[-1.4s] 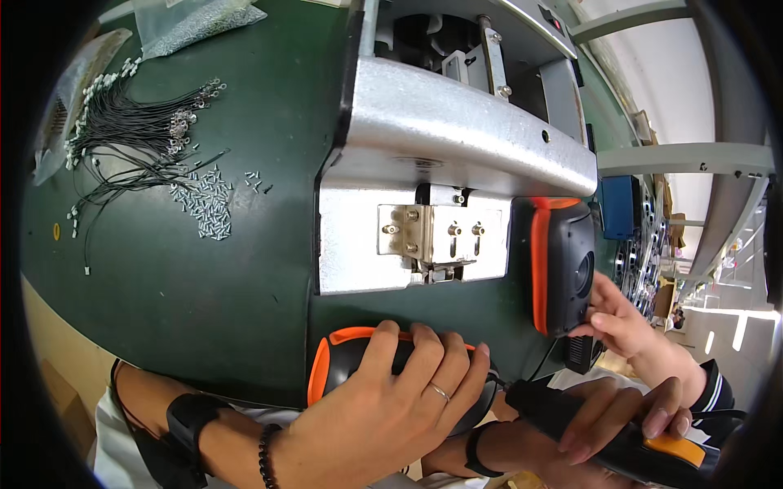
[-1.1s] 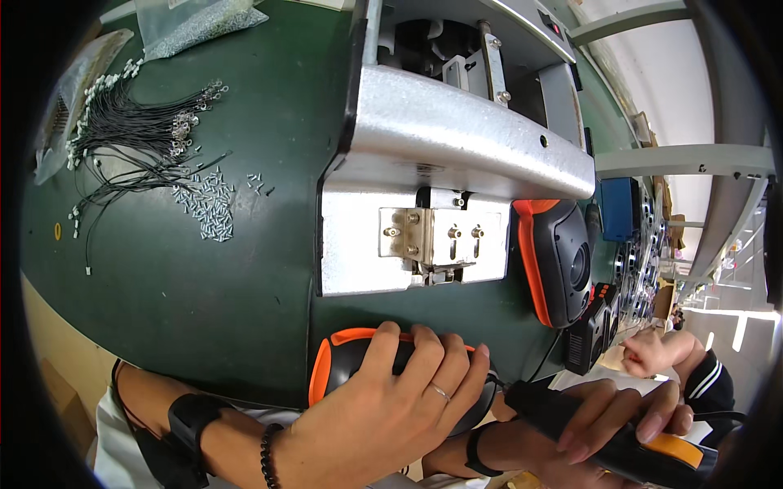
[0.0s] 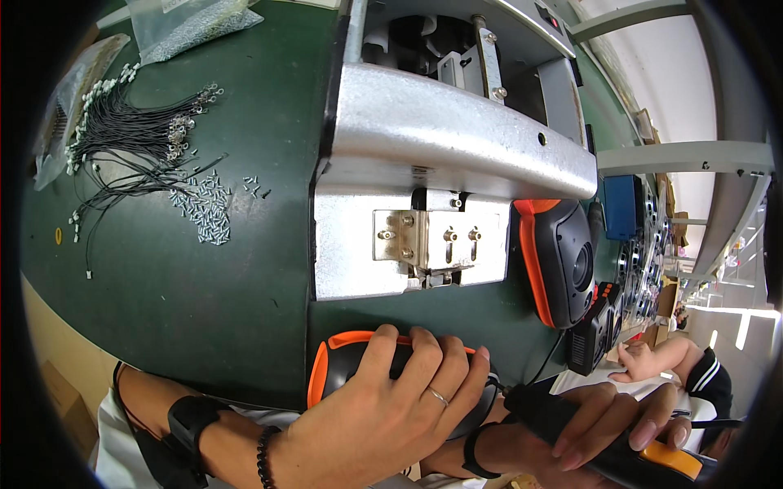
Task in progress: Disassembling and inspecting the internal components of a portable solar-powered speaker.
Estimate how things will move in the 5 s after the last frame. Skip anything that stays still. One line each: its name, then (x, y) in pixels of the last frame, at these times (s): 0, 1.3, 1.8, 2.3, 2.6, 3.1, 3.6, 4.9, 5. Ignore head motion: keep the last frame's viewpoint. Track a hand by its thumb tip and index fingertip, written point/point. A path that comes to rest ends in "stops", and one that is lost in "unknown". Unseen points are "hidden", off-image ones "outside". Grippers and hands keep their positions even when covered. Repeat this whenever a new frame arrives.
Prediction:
black portable speaker body: (398, 377) (414, 392) (420, 392) (426, 385) (426, 383) (411, 393) (425, 400) (428, 383) (428, 383)
black speaker front cover: hidden (413, 398) (421, 398) (443, 393) (446, 391) (411, 398) (425, 406) (445, 393) (445, 393)
black electric screwdriver with yellow trigger: (612, 440) (630, 397) (631, 410) (656, 430) (655, 425) (618, 415) (620, 406) (667, 445) (666, 443)
left hand: (436, 401)/(470, 352) (408, 434)/(441, 354) (404, 436)/(457, 348) (397, 430)/(466, 348) (400, 426)/(472, 346) (399, 438)/(438, 357) (418, 451)/(464, 354) (393, 431)/(466, 350) (394, 431)/(466, 350)
right hand: outside/(690, 428) (588, 411)/(628, 383) (597, 413)/(624, 380) (623, 426)/(628, 379) (621, 421)/(623, 377) (565, 424)/(600, 400) (573, 414)/(604, 388) (653, 439)/(640, 402) (649, 436)/(640, 399)

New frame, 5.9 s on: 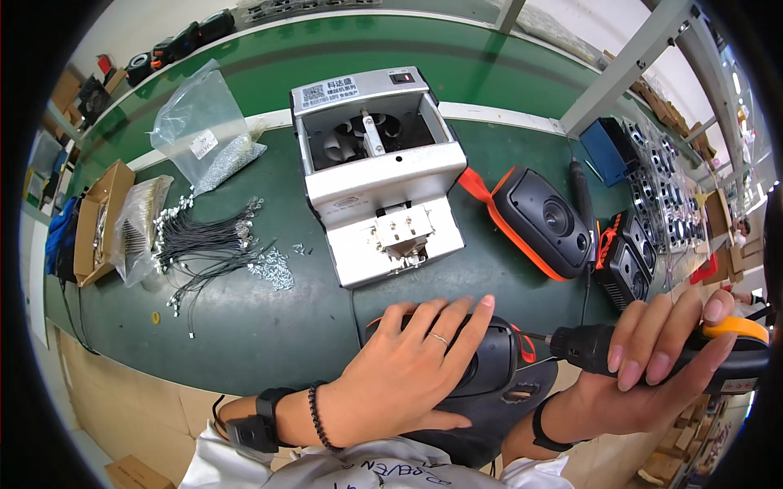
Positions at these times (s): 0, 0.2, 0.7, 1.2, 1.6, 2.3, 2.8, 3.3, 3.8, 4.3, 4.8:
black portable speaker body: (471, 357) (479, 353) (442, 361) (436, 357) (451, 358) (457, 358) (458, 357) (456, 358) (452, 358) stops
black speaker front cover: (486, 362) (492, 357) (442, 365) (441, 360) (456, 363) (462, 369) (463, 368) (461, 369) (457, 368) (451, 372) (450, 374)
black electric screwdriver with yellow trigger: (679, 356) (678, 376) (659, 390) (656, 364) (606, 346) (499, 355) (499, 353) (508, 356) (515, 384) (380, 340) (370, 347)
round speaker driver: hidden hidden (454, 362) (452, 359) (466, 362) (474, 367) stops
orange carrying strap: (526, 347) (527, 355) (519, 378) (506, 374) hidden hidden hidden hidden hidden hidden hidden
left hand: (462, 408)/(483, 307) (492, 385)/(506, 313) (342, 327)/(323, 319) (389, 388)/(376, 339) (434, 408)/(427, 338) (433, 412)/(427, 348) (432, 412)/(425, 349) (430, 412)/(425, 346) (430, 413)/(399, 311) stops
right hand: (729, 343)/(714, 308) (737, 373)/(731, 337) (716, 386)/(713, 359) (724, 345)/(705, 320) (699, 305)/(669, 270) (565, 364)/(498, 297) (583, 380)/(498, 317) (628, 391)/(527, 320) unknown

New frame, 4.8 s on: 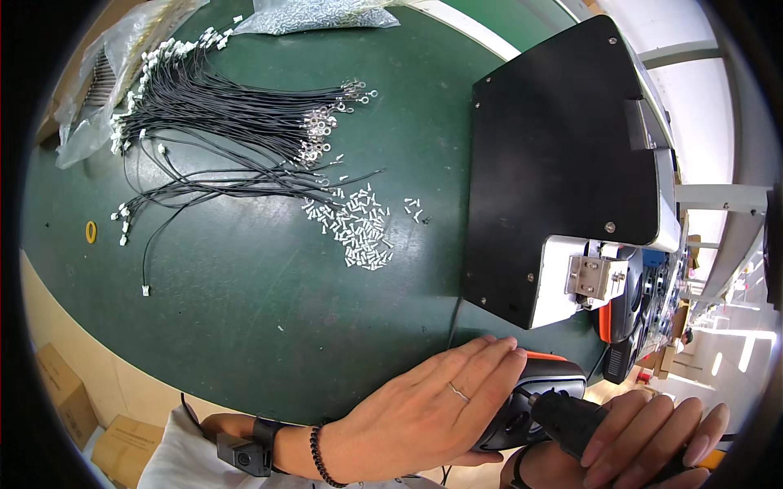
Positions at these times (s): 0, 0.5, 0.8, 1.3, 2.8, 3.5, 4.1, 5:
black portable speaker body: (520, 397) (531, 398) (529, 404) (461, 442) (418, 451) (411, 452) (419, 457) (423, 471)
black speaker front cover: (517, 413) (528, 407) (511, 398) (442, 429) (391, 449) (354, 433) (285, 480) (263, 334)
black electric screwdriver with yellow trigger: (624, 443) (673, 452) (677, 315) (575, 234) (541, 310) stops
round speaker driver: (553, 412) (553, 412) (542, 412) (464, 442) hidden (398, 460) (413, 468) (413, 487)
orange carrying strap: hidden hidden (587, 410) (553, 403) (449, 399) (422, 393) (428, 392) (428, 406)
orange button panel: hidden hidden hidden hidden (443, 436) (433, 422) (442, 423) (444, 439)
long orange side strip: (541, 356) (546, 354) (539, 357) hidden hidden (390, 442) (397, 449) (401, 459)
orange end cap: hidden hidden hidden hidden hidden (384, 486) outside outside
left hand: (499, 452)/(512, 353) (500, 448)/(517, 346) (480, 442)/(528, 355) (414, 477)/(426, 419) (405, 488)/(412, 417) (355, 463)/(353, 420) outside/(241, 421) (407, 469)/(408, 423)

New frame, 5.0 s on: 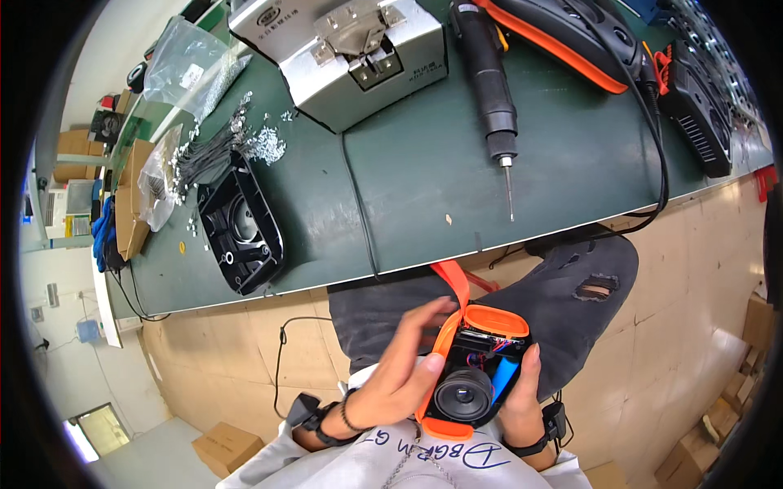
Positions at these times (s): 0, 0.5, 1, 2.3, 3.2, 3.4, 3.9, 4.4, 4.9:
black portable speaker body: (477, 370) (469, 364) (469, 366) (467, 375) (466, 374) (465, 375) (465, 373) (467, 376) (413, 310)
round speaker driver: (465, 395) (458, 381) (458, 381) (458, 390) (456, 388) (456, 390) (455, 387) (457, 408) (528, 336)
orange carrying strap: (453, 280) (452, 288) (456, 296) (459, 301) (457, 301) (456, 300) (456, 299) (466, 278) (307, 175)
orange button panel: (495, 322) (485, 317) (484, 322) (487, 335) (485, 335) (484, 335) (484, 334) (492, 325) (374, 205)
long orange side strip: (440, 355) (440, 341) (441, 342) (443, 351) (441, 351) (441, 352) (441, 350) (441, 349) (372, 337)
orange end cap: (447, 429) (444, 416) (444, 416) (440, 420) (439, 419) (439, 421) (439, 418) (436, 438) (460, 401)
left hand: (430, 358)/(433, 304) (436, 339)/(453, 315) (437, 341)/(452, 320) (442, 351)/(454, 330) (440, 349)/(454, 330) unknown
right hand: (538, 345)/(477, 315) (517, 329)/(489, 321) (517, 330)/(490, 328) (516, 333)/(489, 343) (512, 334)/(488, 338) (512, 334)/(489, 338) (511, 334)/(488, 337) (457, 430)/(465, 385) (500, 359)/(546, 267)

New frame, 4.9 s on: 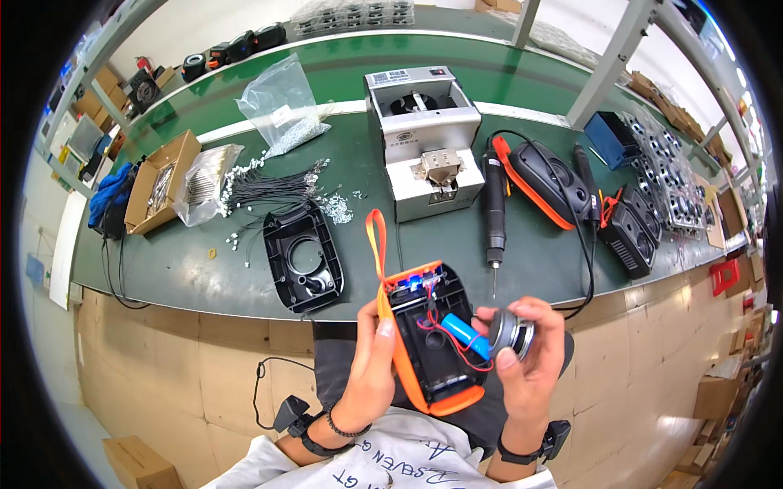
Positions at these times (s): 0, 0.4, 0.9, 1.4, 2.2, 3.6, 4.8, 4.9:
black portable speaker body: (432, 339) (450, 288) (457, 290) (459, 289) (455, 287) (457, 290) (458, 255) (472, 250)
round speaker driver: (510, 335) (548, 260) (554, 262) (533, 270) (534, 263) stops
orange carrying strap: (377, 241) (387, 213) (391, 213) (393, 205) (394, 214) (356, 264) stops
orange button panel: (412, 273) (424, 240) (433, 241) (433, 236) (444, 242) (375, 214) stops
long orange side strip: (400, 355) (428, 311) (430, 310) (420, 311) (437, 318) (429, 307) (352, 218) (352, 218)
orange end cap: (456, 401) (491, 345) (484, 354) (473, 356) (477, 352) (468, 358) (396, 277) (375, 238)
left hand: (386, 318)/(401, 298) (420, 291)/(395, 261) (428, 293)/(396, 238) (435, 285)/(437, 244) (437, 267)/(435, 231) (437, 292)/(417, 283) (454, 332)/(462, 283) (446, 343)/(460, 292)
right hand: (494, 352)/(517, 308) (548, 269)/(569, 250) (538, 271)/(571, 256) (526, 283)/(545, 267) (462, 281)/(475, 266) (460, 289)/(473, 248) (403, 281)/(400, 261) (414, 255)/(416, 234)

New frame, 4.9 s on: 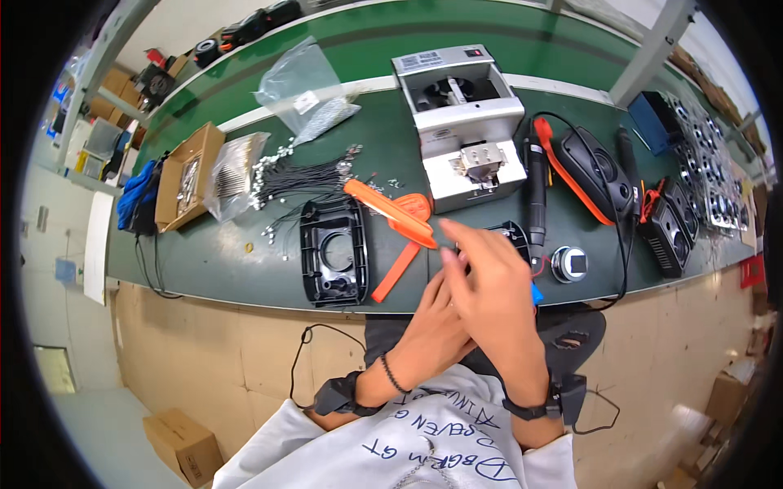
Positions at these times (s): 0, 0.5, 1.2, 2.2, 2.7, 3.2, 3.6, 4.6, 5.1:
black portable speaker body: (511, 242) (488, 281) (488, 282) (482, 286) (479, 286) (478, 287) (476, 289) (475, 277) (475, 275)
orange end cap: (414, 232) (380, 220) stops
left hand: (481, 333)/(497, 285) (460, 300)/(478, 256) (475, 268)/(481, 246) (470, 261)/(477, 248) (470, 264)/(477, 253) (472, 259)/(474, 246) (470, 259)/(475, 250) (371, 220)/(380, 207) (259, 150)/(272, 138)
right hand: (453, 259)/(456, 237) (495, 273)/(508, 264) (497, 265)/(505, 261) (492, 267)/(498, 260) stops

